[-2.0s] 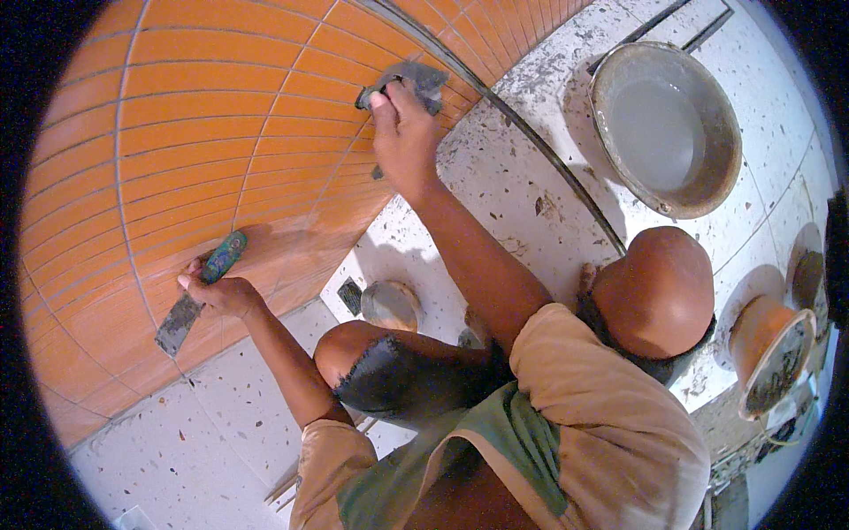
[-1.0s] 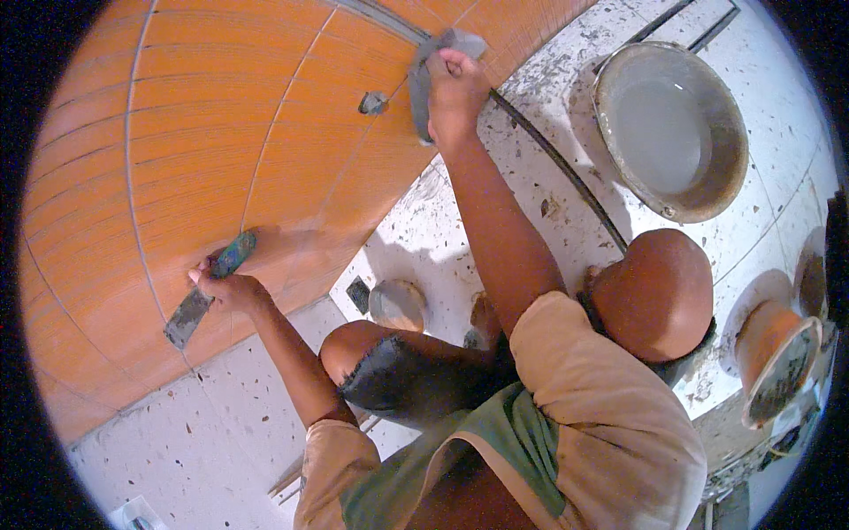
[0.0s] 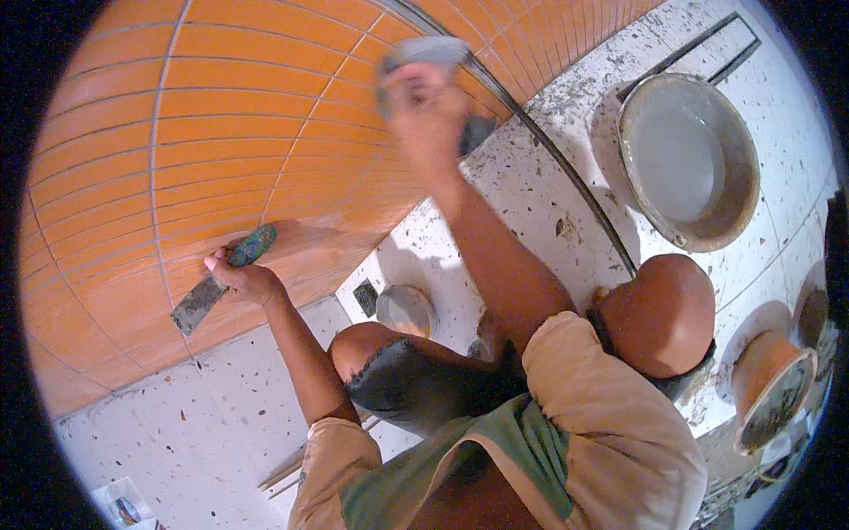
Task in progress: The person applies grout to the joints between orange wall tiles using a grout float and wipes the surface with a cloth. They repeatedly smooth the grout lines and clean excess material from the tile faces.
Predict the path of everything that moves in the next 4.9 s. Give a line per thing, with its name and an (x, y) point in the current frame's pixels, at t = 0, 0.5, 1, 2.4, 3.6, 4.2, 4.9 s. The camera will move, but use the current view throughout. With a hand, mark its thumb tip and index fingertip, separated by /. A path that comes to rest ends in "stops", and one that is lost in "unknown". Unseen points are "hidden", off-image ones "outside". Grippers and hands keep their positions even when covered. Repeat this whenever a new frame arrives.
dark gray cloth rag: (431, 66) (427, 81) (405, 47) (482, 29) (513, 82) (570, 7) outside
right hand: (394, 78)/(399, 76) (423, 69)/(428, 67) (403, 43)/(402, 42) (410, 44)/(427, 9) (517, 73)/(520, 75) outside outside

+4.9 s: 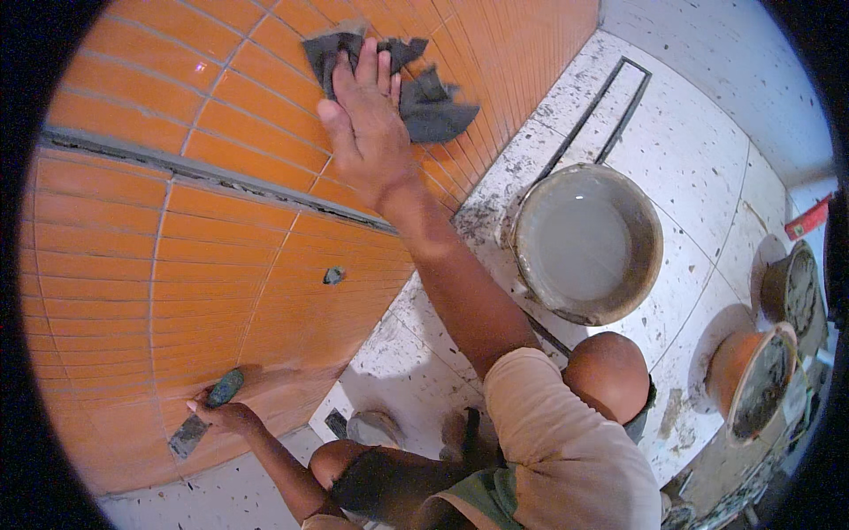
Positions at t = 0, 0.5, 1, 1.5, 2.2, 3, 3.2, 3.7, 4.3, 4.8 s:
dark gray cloth rag: (405, 90) (328, 75) (299, 65) (319, 19) (250, 93) (203, 346) (205, 360) (218, 373) (225, 372) (228, 372)
green-handled putty knife: (206, 412) (207, 408) (212, 410) (211, 407) (208, 405) (256, 373) (236, 372) (190, 277) (324, 85) (313, 102)
left hand: (186, 399)/(203, 394) (189, 398)/(206, 394) (195, 401)/(209, 391) (194, 392)/(208, 388) (190, 393)/(205, 386) (244, 363)/(250, 334) (210, 363)/(233, 347) (178, 388)/(195, 349) (193, 374)/(213, 359) (195, 371)/(214, 356)
right hand: (343, 101)/(369, 60) (250, 120)/(269, 59) (234, 107)/(238, 49) (291, 41)/(314, 2) (217, 160)/(218, 107) (205, 352)/(201, 343) (204, 358)/(210, 331) (196, 351)/(196, 310) (318, 131)/(352, 71) (308, 151)/(344, 80)

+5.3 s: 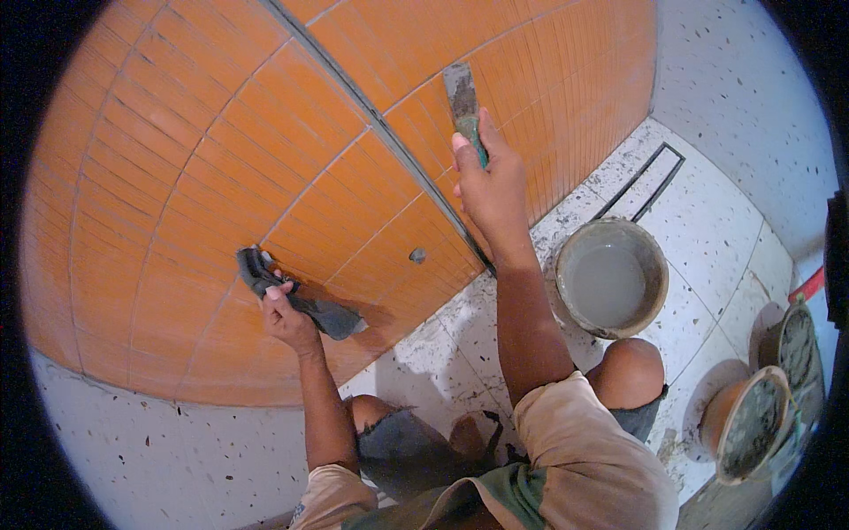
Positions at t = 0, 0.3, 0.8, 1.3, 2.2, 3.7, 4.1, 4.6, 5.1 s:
dark gray cloth rag: (299, 301) (299, 303) (297, 303) (301, 300) (164, 174) (135, 166) (138, 167) (141, 158) (144, 148)
green-handled putty knife: (467, 122) (473, 131) (501, 93) (501, 91) (535, 62) (558, 53) (495, 110) (496, 98) (486, 107)
left hand: (270, 290)/(288, 285) (270, 293)/(289, 288) (269, 292)/(286, 288) (276, 289)/(293, 287) (117, 155)/(125, 147) (111, 148)/(118, 138) (113, 144)/(120, 138) (119, 135)/(126, 128) (125, 125)/(132, 121)
right hand: (455, 144)/(474, 121) (466, 152)/(484, 123) (492, 107)/(504, 84) (492, 108)/(509, 86) (521, 76)/(528, 70) (555, 61)/(566, 52) (502, 121)/(510, 104) (487, 116)/(507, 97) (477, 135)/(495, 104)

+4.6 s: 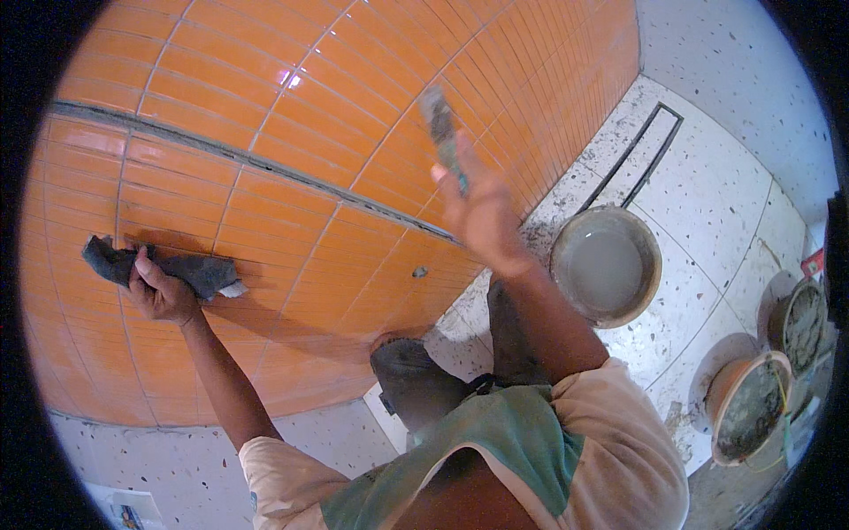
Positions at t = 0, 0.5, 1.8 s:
green-handled putty knife: (447, 144) (437, 161) (363, 94)
right hand: (440, 170)/(460, 136) (432, 195)/(446, 153) (392, 124)/(373, 81)

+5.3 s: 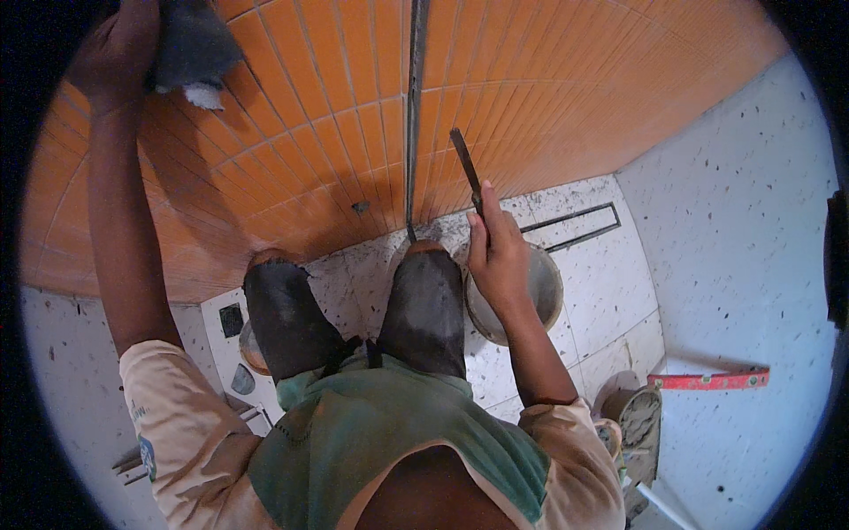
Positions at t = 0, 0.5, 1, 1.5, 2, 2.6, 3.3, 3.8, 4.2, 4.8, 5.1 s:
dark gray cloth rag: hidden hidden hidden (156, 21) (140, 9) (137, 6) (136, 14) (141, 18) (137, 26) (137, 15) (132, 17)
green-handled putty knife: (474, 183) (463, 149) (455, 201) (456, 156) (476, 163) (498, 171) (482, 160) (492, 148) (483, 195) (488, 150) (471, 222)
right hand: (474, 219)/(487, 178) (459, 187)/(478, 148) (459, 232)/(465, 199) (452, 195)/(468, 159) (448, 211)/(464, 176) (487, 199)/(509, 176) (479, 198)/(494, 169) (481, 184)/(502, 155) (480, 218)/(489, 188) (481, 181)/(500, 153) (467, 240)/(478, 219)

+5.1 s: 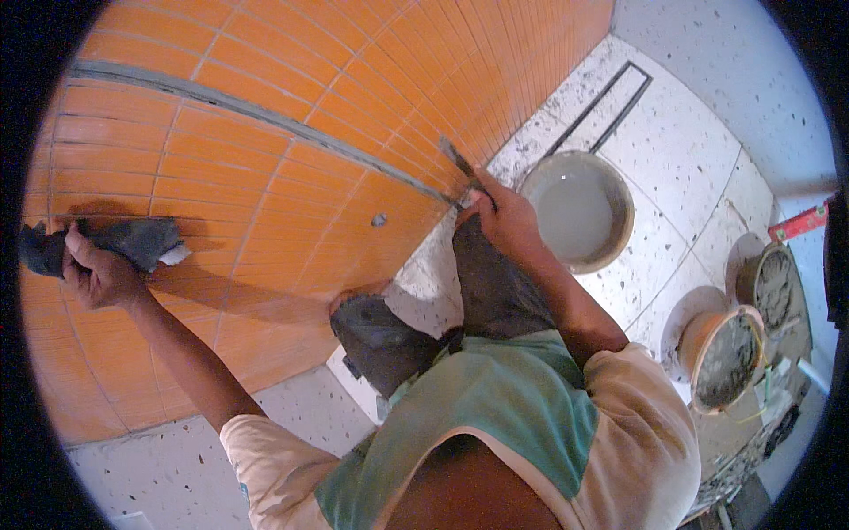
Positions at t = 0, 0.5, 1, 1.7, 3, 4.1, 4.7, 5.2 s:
dark gray cloth rag: (109, 244) (106, 246) (108, 245) (109, 245) (106, 245) (104, 254) (237, 152) (376, 55)
green-handled putty knife: (468, 171) (482, 121) (497, 136) (485, 146) (493, 134) (494, 121) (516, 133) (544, 139)
left hand: (72, 233)/(75, 229) (70, 234)/(73, 231) (67, 239)/(69, 232) (69, 239)/(71, 232) (68, 240)/(69, 234) (65, 254)/(69, 243) (219, 140)/(202, 114) (363, 73)/(359, 35)
right hand: (473, 189)/(475, 164) (484, 140)/(492, 115) (501, 150)/(505, 139) (491, 131)/(484, 147) (498, 120)/(493, 135) (504, 108)/(496, 122) (530, 122)/(524, 147) (557, 132)/(545, 152)

